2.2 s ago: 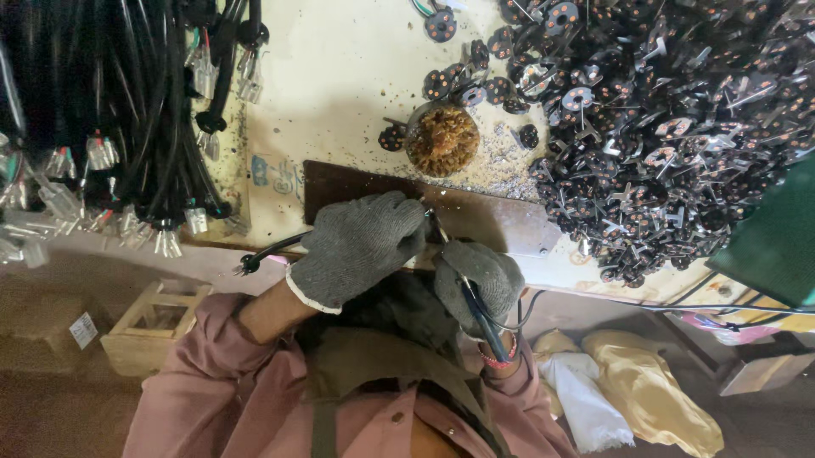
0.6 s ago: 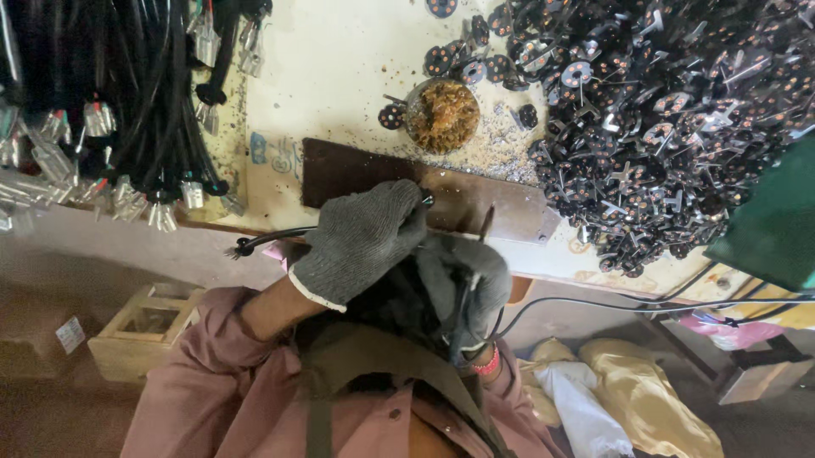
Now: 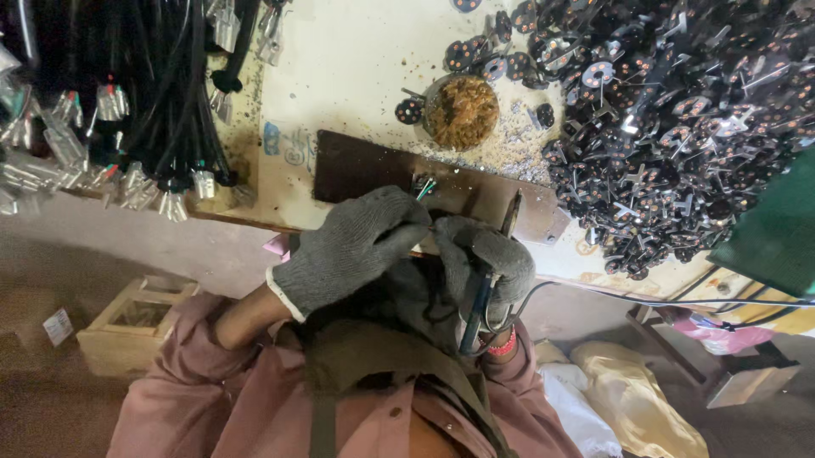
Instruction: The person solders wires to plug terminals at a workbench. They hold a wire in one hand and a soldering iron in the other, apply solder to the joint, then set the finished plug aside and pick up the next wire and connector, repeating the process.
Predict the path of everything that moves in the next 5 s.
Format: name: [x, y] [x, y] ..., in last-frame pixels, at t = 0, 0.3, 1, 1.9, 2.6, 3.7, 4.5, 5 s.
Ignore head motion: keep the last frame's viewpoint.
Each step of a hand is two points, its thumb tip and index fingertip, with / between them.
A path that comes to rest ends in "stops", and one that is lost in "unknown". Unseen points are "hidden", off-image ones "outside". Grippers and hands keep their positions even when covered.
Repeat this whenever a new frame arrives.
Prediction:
soldering iron with blue handle: [490, 277] [502, 261] [518, 261] [478, 258] [476, 256] [468, 279] stops
black cable with coloured wires: [410, 206] [413, 211] [421, 100] [361, 220] [357, 220] [300, 240] stops
round black terminal disc: [424, 184] [427, 184] [424, 76] [435, 200] stops
left hand: [414, 233]/[416, 222] [417, 234]/[416, 222] [434, 130]/[430, 109] [421, 217]/[420, 203] [425, 211]/[417, 199] [427, 207]/[420, 202] [422, 217]/[421, 203] [421, 213]/[412, 207]
right hand: [455, 235]/[464, 232] [445, 246]/[491, 219] [481, 224]/[520, 220] [448, 216]/[471, 207] [431, 216]/[460, 197] [446, 262]/[457, 247] [444, 262]/[456, 249] [434, 257]/[449, 245]

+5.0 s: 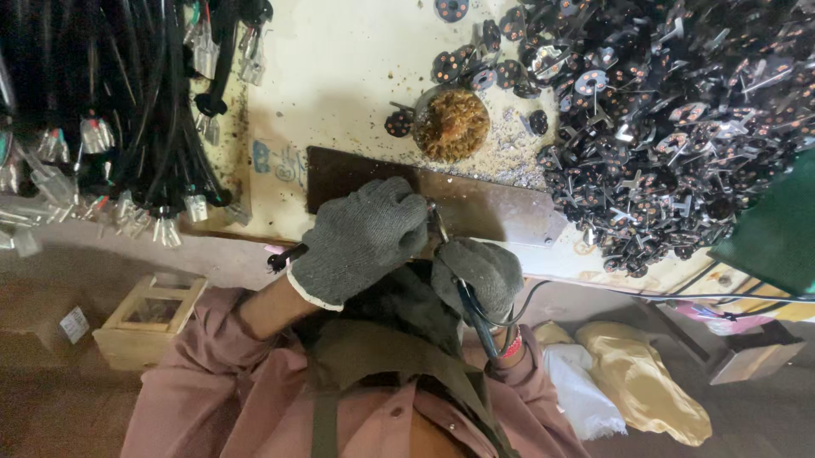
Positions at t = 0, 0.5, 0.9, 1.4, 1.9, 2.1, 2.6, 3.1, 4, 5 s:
soldering iron with blue handle: [462, 288] [508, 292] [556, 220] [503, 259] [514, 266] [508, 320] [495, 263] [510, 245] [493, 304] [488, 265]
black cable with coloured wires: [295, 253] [289, 256] [268, 255] [265, 257] [267, 256] [278, 252] [361, 229] hidden hidden hidden
black cable with coloured wires: hidden hidden hidden hidden hidden hidden hidden hidden [436, 176] [406, 238]
round black terminal disc: [430, 206] [428, 208] [402, 195] [402, 193] [406, 195] [417, 200] [418, 218] hidden hidden hidden
round black terminal disc: [537, 122] [537, 122] [537, 122] [469, 199] [466, 200] stops
left hand: [419, 222]/[409, 217] [416, 223]/[418, 210] [393, 205]/[383, 208] [392, 203]/[393, 196] [397, 208]/[393, 200] [404, 217]/[399, 212] [357, 243]/[363, 209] [459, 321]/[517, 293] [436, 208]/[437, 212] [408, 247]/[407, 230]
right hand: [434, 262]/[447, 252] [481, 268]/[482, 273] [523, 173]/[547, 166] [470, 220]/[504, 213] [491, 226]/[497, 209] [480, 255]/[494, 245] [460, 222]/[489, 222] [479, 225]/[503, 204] [491, 238]/[490, 223] [432, 237]/[479, 219]

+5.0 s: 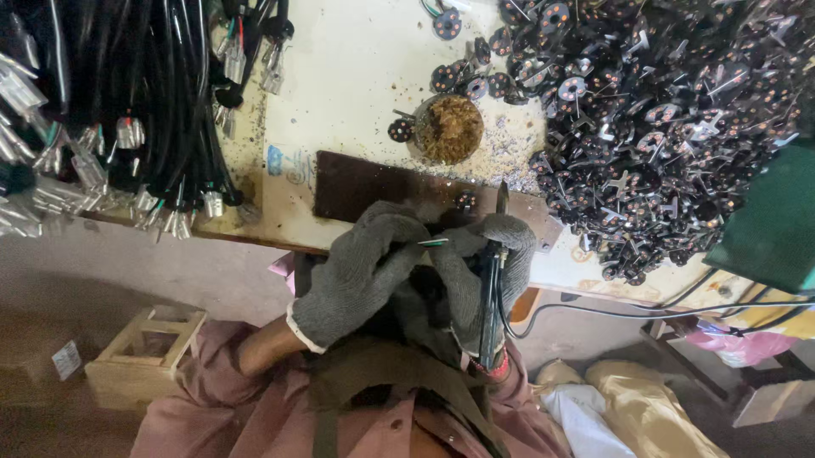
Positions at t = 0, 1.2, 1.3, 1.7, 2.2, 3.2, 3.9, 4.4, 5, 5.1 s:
soldering iron with blue handle: [494, 274] [507, 269] [508, 267] [494, 266] [470, 257] [482, 295] [471, 292] [474, 290] [478, 290] [471, 285]
black cable with coloured wires: [414, 246] [429, 249] [430, 247] [425, 144] [393, 215] [294, 250] stops
round black terminal disc: [466, 201] [466, 201] [466, 201] [464, 202] [434, 208] [427, 203] stops
left hand: [416, 251]/[415, 236] [431, 254]/[430, 247] [438, 249]/[432, 242] [424, 147]/[415, 134] [407, 214]/[402, 201] [412, 227]/[408, 222] [422, 231]/[411, 228] stops
right hand: [439, 247]/[484, 229] [458, 249]/[501, 224] [455, 248]/[498, 222] [456, 227]/[491, 220] [431, 224]/[463, 214] [480, 282]/[486, 258] [452, 283]/[462, 264] [445, 276]/[456, 257] stops

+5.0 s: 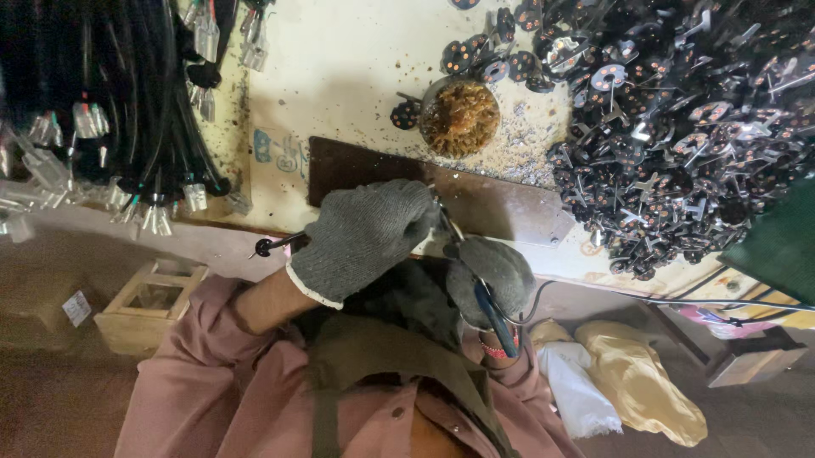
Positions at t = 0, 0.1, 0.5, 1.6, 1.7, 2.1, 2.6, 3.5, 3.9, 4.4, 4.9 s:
soldering iron with blue handle: [479, 280] [472, 277] [464, 279] [471, 274] [471, 275] [565, 342] [486, 278] [490, 272] [489, 283] [500, 267] [503, 270]
black cable with coloured wires: [290, 239] [290, 238] [291, 240] [293, 238] [293, 239] [285, 241] [295, 241] [397, 232] [396, 230] [403, 229] [414, 216]
left hand: [425, 217]/[415, 215] [425, 217]/[413, 215] [421, 219]/[415, 215] [424, 214]/[415, 208] [424, 211]/[414, 209] [414, 208]/[404, 207] [427, 211]/[415, 202] [422, 245]/[401, 200] [414, 244]/[413, 232] [414, 242]/[420, 224] [429, 231]/[430, 224]
right hand: [449, 259]/[465, 247] [444, 261]/[462, 248] [440, 258]/[453, 244] [444, 258]/[459, 244] [442, 258]/[455, 243] [502, 285]/[510, 281] [450, 243]/[465, 238] [439, 247]/[478, 227] [440, 247]/[462, 252] [448, 245]/[492, 224] [447, 235]/[486, 223]

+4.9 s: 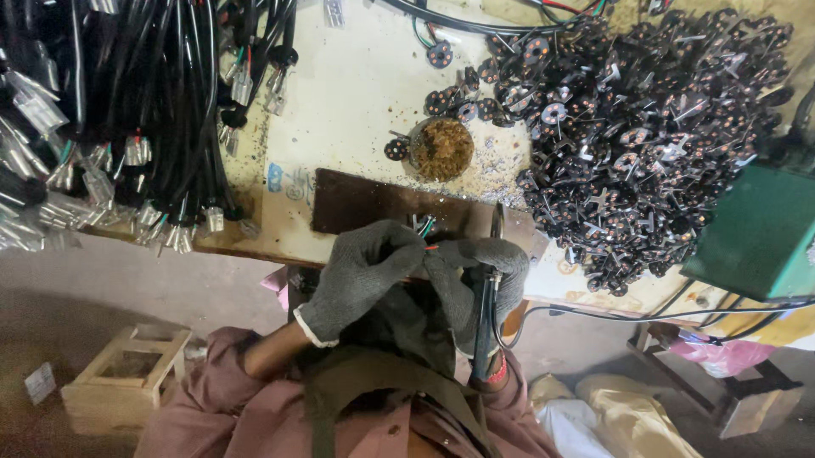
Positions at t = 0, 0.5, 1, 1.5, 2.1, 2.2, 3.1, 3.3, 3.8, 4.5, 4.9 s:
soldering iron with blue handle: [489, 290] [496, 291] [461, 281] [466, 279] [464, 276] [463, 275] [449, 309] [451, 310] [453, 306] [449, 309] [456, 304]
black cable with coloured wires: [405, 244] [394, 124] [391, 262] [364, 250] [295, 268] [295, 268] [291, 270] [290, 268] stops
round black terminal disc: [422, 224] [390, 97] [420, 227] [422, 225] [425, 224] [425, 222] [421, 228] stops
left hand: [419, 256]/[420, 250] [414, 155]/[408, 142] [415, 267]/[411, 257] [409, 238]/[406, 226] [414, 241]/[409, 229] [413, 241]/[408, 226] [412, 247]/[408, 233] stops
right hand: [436, 263]/[469, 247] [463, 254]/[496, 248] [423, 252]/[449, 233] [425, 249]/[452, 233] [423, 242]/[443, 222] [420, 239]/[446, 221] [429, 289]/[439, 278] [430, 284]/[441, 275] [432, 292]/[445, 278] [427, 286]/[440, 277] [430, 286]/[447, 275]

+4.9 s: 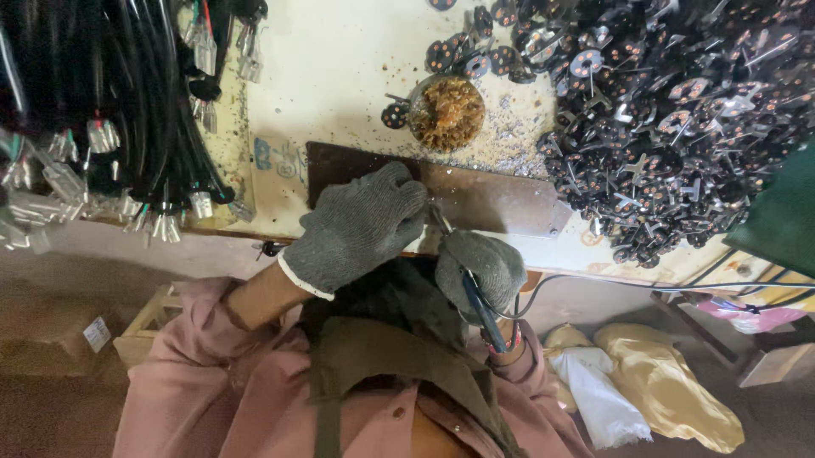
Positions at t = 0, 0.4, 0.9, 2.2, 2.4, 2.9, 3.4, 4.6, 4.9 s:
soldering iron with blue handle: [467, 276] [468, 280] [502, 274] [504, 254] [546, 326] [476, 252] [511, 244] [507, 245] [540, 273]
black cable with coloured wires: [284, 246] [285, 246] [287, 247] [278, 249] [280, 248] [305, 249] [582, 77] hidden hidden
black cable with coloured wires: hidden hidden hidden hidden hidden hidden hidden [54, 62] [414, 250]
round black terminal disc: [430, 200] [431, 199] [430, 200] [413, 197] [414, 199] [490, 148] [694, 14] hidden hidden
left hand: [421, 221]/[415, 204] [420, 224]/[413, 208] [421, 215]/[415, 202] [401, 209]/[395, 202] [406, 213]/[402, 205] [431, 233]/[430, 206] [475, 236]/[497, 186] [98, 139]/[114, 117] [411, 277]/[425, 239]
right hand: [440, 257]/[458, 246] [444, 259]/[460, 246] [478, 258]/[489, 243] [480, 233]/[483, 218] [502, 247]/[510, 227] [453, 215]/[472, 219] [486, 215]/[511, 201] [487, 201]/[501, 189] [517, 224]/[489, 211]

